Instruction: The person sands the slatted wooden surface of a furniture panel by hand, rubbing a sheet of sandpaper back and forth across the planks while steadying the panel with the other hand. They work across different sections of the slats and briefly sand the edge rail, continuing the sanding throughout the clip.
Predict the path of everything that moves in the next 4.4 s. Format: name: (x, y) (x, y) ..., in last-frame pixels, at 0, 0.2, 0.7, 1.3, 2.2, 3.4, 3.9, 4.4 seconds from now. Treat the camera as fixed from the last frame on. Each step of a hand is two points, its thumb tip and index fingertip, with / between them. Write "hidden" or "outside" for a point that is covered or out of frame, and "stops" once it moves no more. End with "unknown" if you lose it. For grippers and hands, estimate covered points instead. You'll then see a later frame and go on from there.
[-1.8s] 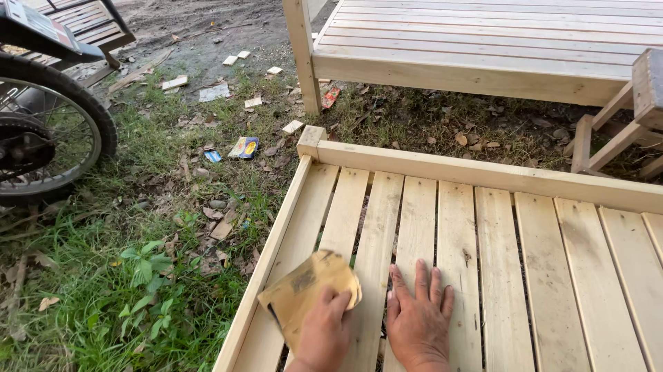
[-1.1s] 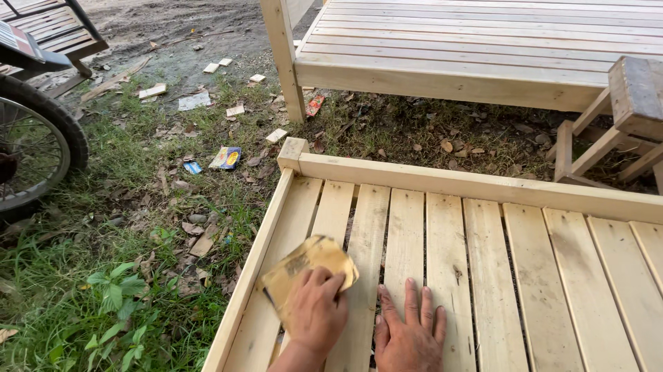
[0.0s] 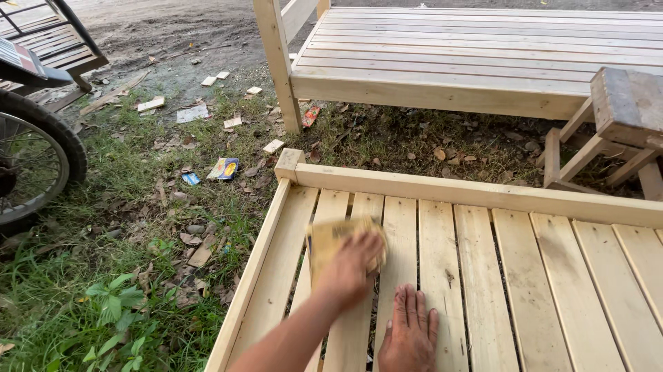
tan folded sandpaper sheet: (345, 251) (342, 297) (343, 308) (343, 302) (318, 231) (348, 237) (344, 239) (338, 256)
left hand: (372, 271)/(379, 237) (368, 326)/(381, 287) (372, 333)/(387, 297) (370, 331)/(386, 297) (348, 240)/(349, 207) (383, 249)/(385, 221) (375, 260)/(378, 227) (368, 272)/(374, 242)
right hand: (393, 323)/(403, 286) (394, 322)/(405, 288) (391, 321)/(403, 290) (397, 325)/(406, 290) (402, 318)/(409, 291) (399, 315)/(403, 291) (431, 331)/(443, 296) (427, 330)/(442, 297)

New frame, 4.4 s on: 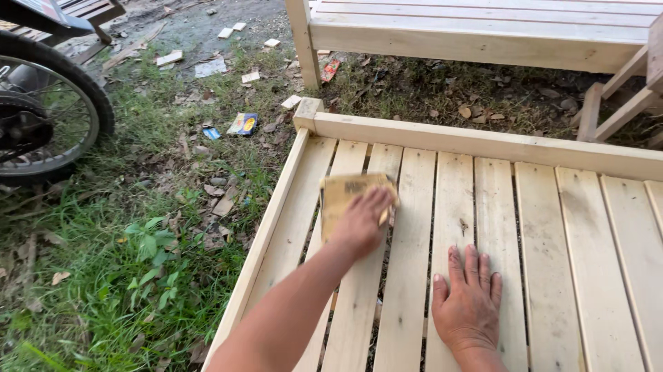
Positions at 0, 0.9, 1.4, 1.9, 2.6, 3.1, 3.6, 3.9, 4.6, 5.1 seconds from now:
tan folded sandpaper sheet: (355, 207) (345, 260) (349, 210) (348, 221) (392, 199) (378, 201) (385, 248) (406, 213) (397, 237) (393, 243)
left hand: (384, 222)/(391, 194) (371, 290)/(387, 247) (382, 234)/(387, 202) (380, 252)/(389, 220) (424, 222)/(435, 189) (406, 229)/(421, 197) (399, 287)/(429, 262) (423, 238)/(447, 204) (421, 266)/(439, 233) (420, 269)/(437, 234)
right hand: (438, 277)/(456, 248) (437, 277)/(454, 248) (438, 276)/(456, 246) (438, 274)/(456, 246) (446, 278)/(459, 249) (456, 282)/(460, 254) stops

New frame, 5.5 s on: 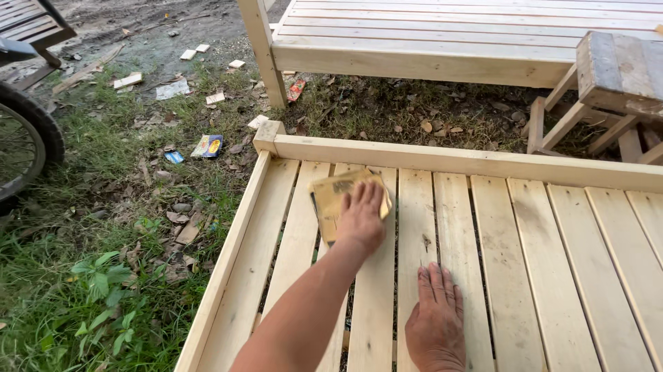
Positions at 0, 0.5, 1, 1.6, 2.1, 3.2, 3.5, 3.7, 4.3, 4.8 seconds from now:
tan folded sandpaper sheet: (349, 205) (344, 199) (338, 210) (337, 234) (309, 357) (321, 335) (322, 268) (325, 270) (327, 270) (314, 243)
left hand: (379, 217)/(379, 184) (368, 213)/(375, 182) (359, 225)/(370, 192) (366, 262)/(381, 230) outside outside/(367, 322) (347, 310)/(363, 267) (348, 308)/(363, 265) (344, 310)/(366, 264) (353, 266)/(352, 229)
right hand: (421, 299)/(425, 269) (421, 299)/(425, 267) (419, 297)/(424, 266) (422, 297)/(424, 267) (423, 294)/(425, 265) (422, 293)/(425, 262) (422, 294)/(425, 264) (423, 293)/(425, 263) (422, 293)/(426, 263) (376, 345)/(372, 316)

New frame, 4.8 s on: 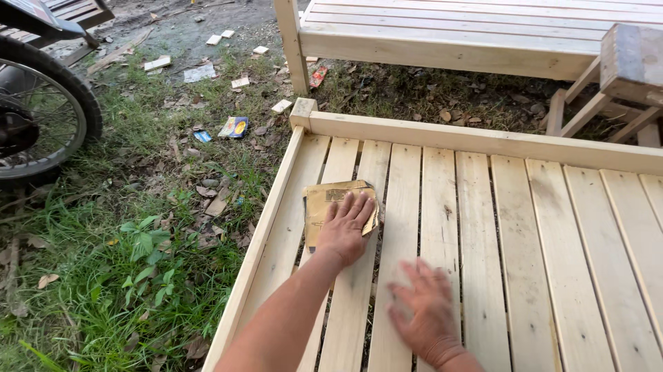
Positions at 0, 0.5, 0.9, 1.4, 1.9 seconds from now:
tan folded sandpaper sheet: (340, 214) (323, 243) (326, 299) (359, 305) (364, 234)
left hand: (375, 237)/(376, 203) (355, 261)/(356, 227) (355, 332)/(368, 286) (376, 338)/(403, 299) (394, 260)/(399, 224)
right hand: (396, 304)/(393, 279) (376, 324)/(373, 317) (397, 285)/(400, 285) (444, 270)/(456, 245) (447, 273)/(452, 247)

